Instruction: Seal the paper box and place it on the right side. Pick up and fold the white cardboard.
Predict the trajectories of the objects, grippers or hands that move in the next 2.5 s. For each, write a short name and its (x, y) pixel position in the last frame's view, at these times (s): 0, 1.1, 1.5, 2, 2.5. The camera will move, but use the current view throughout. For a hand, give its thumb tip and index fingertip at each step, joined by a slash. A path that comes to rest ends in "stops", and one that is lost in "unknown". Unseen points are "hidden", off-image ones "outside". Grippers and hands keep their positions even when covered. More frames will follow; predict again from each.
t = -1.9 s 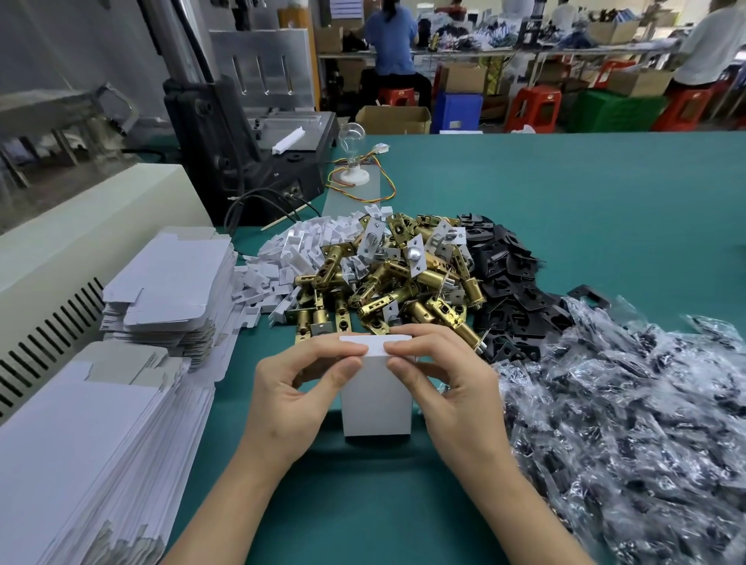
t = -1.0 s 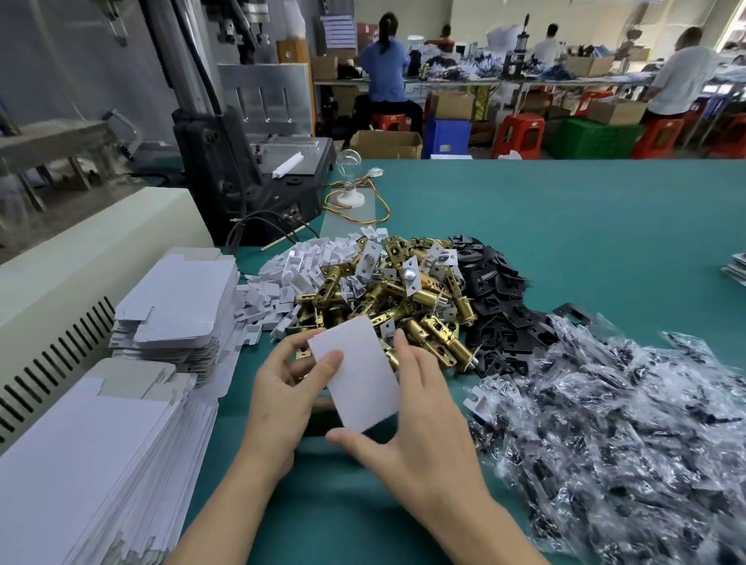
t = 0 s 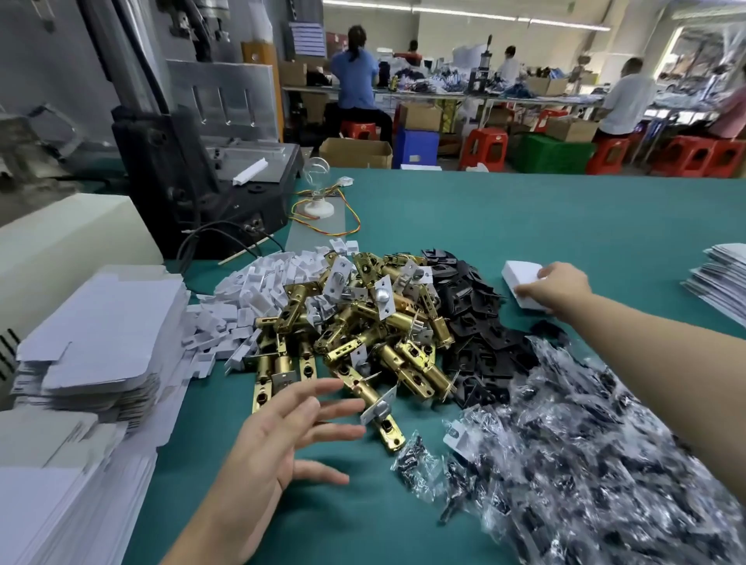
closed white paper box: (528, 284) (512, 286) stops
white folding cardboard carton: (105, 326) (105, 326) (92, 326) (140, 212) (350, 447)
left hand: (313, 401)/(343, 387) (338, 399)/(342, 431) (306, 413)/(330, 419) (291, 379)/(308, 389) (283, 373)/(334, 376)
right hand: (517, 291)/(536, 286) (167, 320)/(112, 303) (169, 326)/(135, 334) (200, 198)/(210, 206) (370, 344)/(389, 324)

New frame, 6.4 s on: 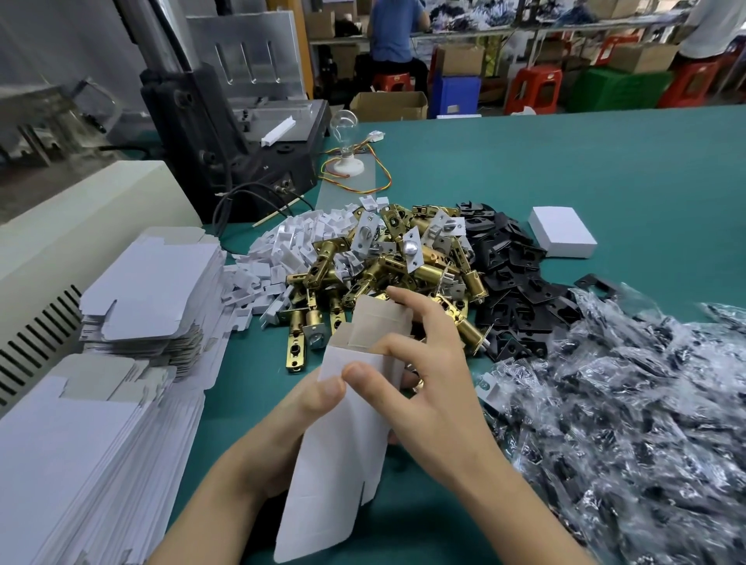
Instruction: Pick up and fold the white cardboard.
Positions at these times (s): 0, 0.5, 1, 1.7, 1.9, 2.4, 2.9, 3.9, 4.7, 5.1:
white folding cardboard carton: (345, 425) (344, 398) (369, 376) (364, 352) (370, 358) (376, 375) (373, 397) (374, 412) (372, 427) (363, 440)
right hand: (345, 362)/(365, 383) (362, 350)/(375, 311) (396, 330)/(383, 321) (392, 339)/(385, 350) (392, 332)/(392, 317) (389, 332)/(398, 282) (390, 332)/(387, 323) (388, 336)/(387, 340) (374, 344)/(376, 332) (371, 347)/(374, 327)

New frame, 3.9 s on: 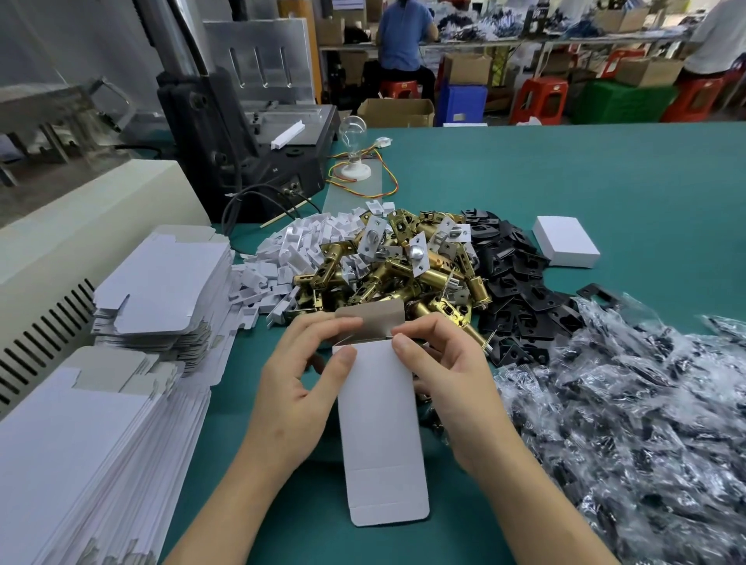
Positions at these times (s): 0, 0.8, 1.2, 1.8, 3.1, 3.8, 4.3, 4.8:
white folding cardboard carton: (379, 411) (377, 425) (368, 439) (387, 412) (399, 425) (405, 424) (356, 373) (359, 384)
left hand: (348, 344)/(360, 319) (352, 342)/(353, 345) (345, 342)/(352, 338) (341, 338)/(344, 320) (338, 354)/(350, 336) (353, 357)/(377, 328) (347, 375)/(365, 356) (364, 406)/(363, 368)
right hand: (395, 338)/(393, 342) (381, 345)/(383, 333) (378, 348)/(382, 328) (391, 348)/(378, 329) (390, 363)/(367, 350) (393, 354)/(380, 339) (370, 390)/(367, 335) (389, 374)/(389, 335)

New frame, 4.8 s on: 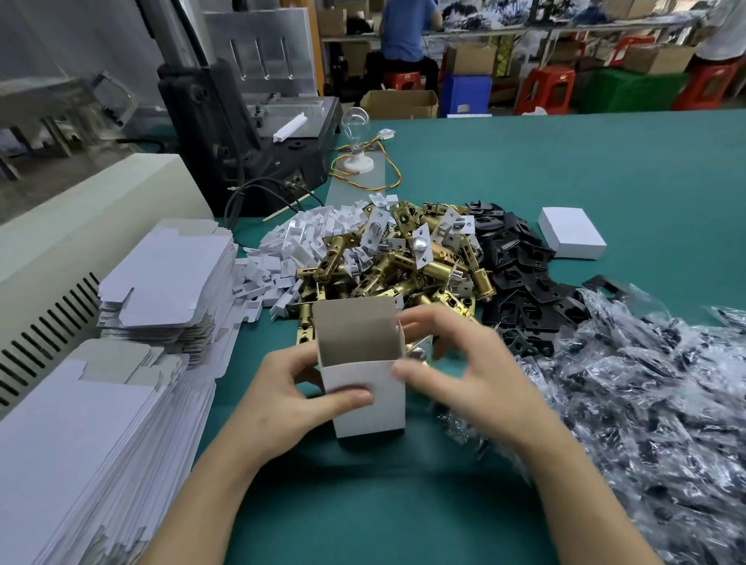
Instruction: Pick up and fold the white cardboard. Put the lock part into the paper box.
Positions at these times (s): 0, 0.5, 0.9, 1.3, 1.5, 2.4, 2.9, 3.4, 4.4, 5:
white folding cardboard carton: (362, 375) (361, 383) (363, 383) (366, 383) (363, 374) (368, 376) (361, 372) (372, 374) (368, 369) (375, 387)
brass door latch: hidden hidden hidden hidden (405, 277) (381, 331) hidden hidden hidden hidden
left hand: (368, 397)/(366, 360) (372, 404)/(372, 368) (372, 407)/(376, 369) (369, 408)/(375, 375) (369, 397)/(370, 360) (381, 393)/(365, 371) (377, 391)/(370, 367) (379, 404)/(376, 364) (264, 323)/(261, 297) (264, 341)/(254, 322)
right hand: (392, 365)/(392, 327) (416, 332)/(415, 328) (397, 305)/(400, 291) (385, 308)/(382, 280) (408, 264)/(399, 243) (360, 302)/(384, 269) (377, 319)/(385, 328) (456, 279)/(449, 282) (362, 381)/(357, 339) (366, 414)/(357, 346)

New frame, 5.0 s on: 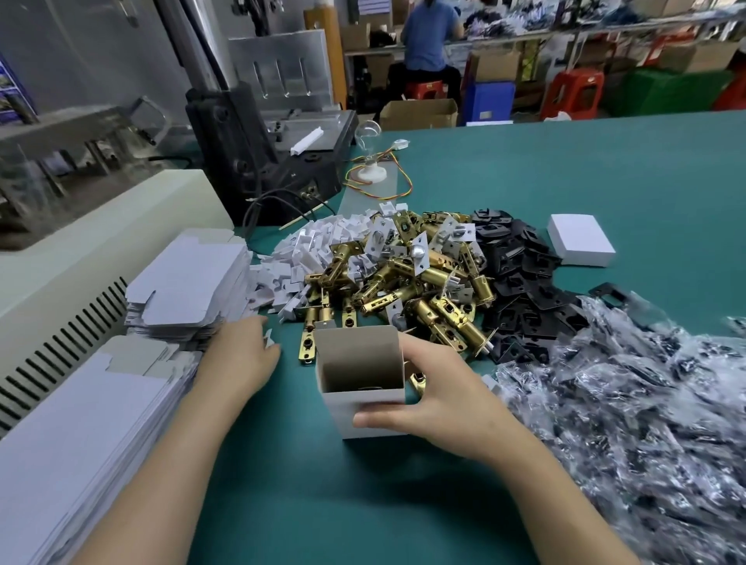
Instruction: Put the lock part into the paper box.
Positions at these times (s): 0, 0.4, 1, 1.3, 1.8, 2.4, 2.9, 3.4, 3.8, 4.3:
white folding cardboard carton: (362, 386) (363, 387) (367, 387) (367, 385) (369, 374) (374, 362) (365, 374) (369, 372) (373, 375) (370, 367)
small white plastic lock part: (267, 338) (262, 305) (349, 355) hidden hidden hidden hidden hidden hidden hidden
black strike plate: hidden hidden hidden hidden hidden hidden hidden (489, 255) (416, 268) (385, 254)
left hand: (272, 342)/(265, 324) (280, 305)/(269, 279) (347, 358)/(346, 346) (346, 361)/(334, 366) (354, 344)/(350, 321) (378, 393)/(387, 349) (375, 412)/(385, 368) (373, 411)/(384, 374) (374, 416)/(381, 379) (379, 403)/(385, 375)
right hand: (353, 410)/(347, 346) (354, 416)/(346, 358) (353, 414)/(341, 351) (357, 411)/(347, 357) (364, 396)/(360, 351) (474, 304)/(468, 301) (513, 342)/(518, 338) (503, 245)/(491, 231) (426, 260)/(407, 244) (395, 276)/(380, 233)

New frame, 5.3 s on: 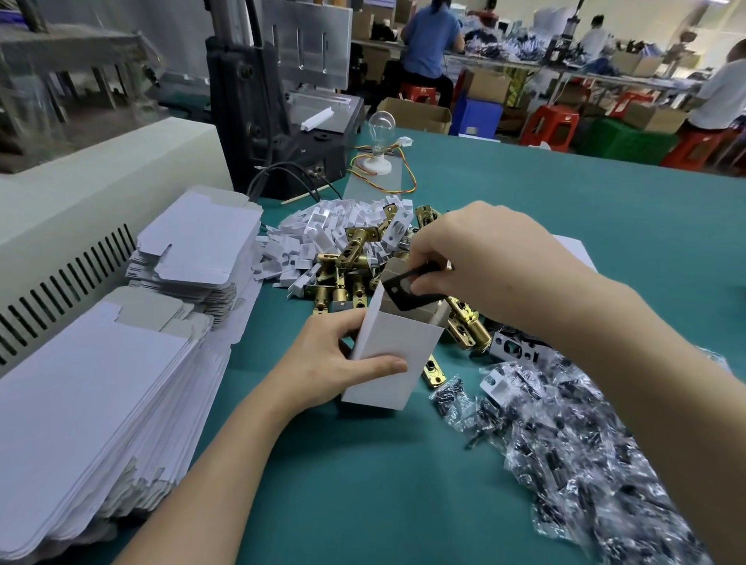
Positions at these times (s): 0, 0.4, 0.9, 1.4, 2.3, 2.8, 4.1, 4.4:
white folding cardboard carton: (393, 347) (390, 348) (386, 348) (382, 349) (376, 350) (376, 352) (394, 341) (394, 335)
black strike plate: (414, 287) (397, 300) hidden hidden hidden hidden hidden hidden
small clear bag of screws: (453, 403) (453, 403) (453, 403) (451, 404) (375, 300) (369, 299) hidden hidden
left hand: (404, 358)/(401, 326) (403, 358)/(399, 324) (401, 362)/(399, 329) (398, 386)/(398, 341) (404, 362)/(391, 338) (401, 361)/(390, 338) (406, 350)/(398, 300) (381, 316)/(363, 284)
right hand: (409, 281)/(412, 274) (400, 296)/(372, 299) (386, 285)/(387, 276) (432, 409)/(476, 391) (381, 309)/(386, 306) (370, 305)/(377, 306) (435, 309)/(432, 300) (424, 321)/(428, 296)

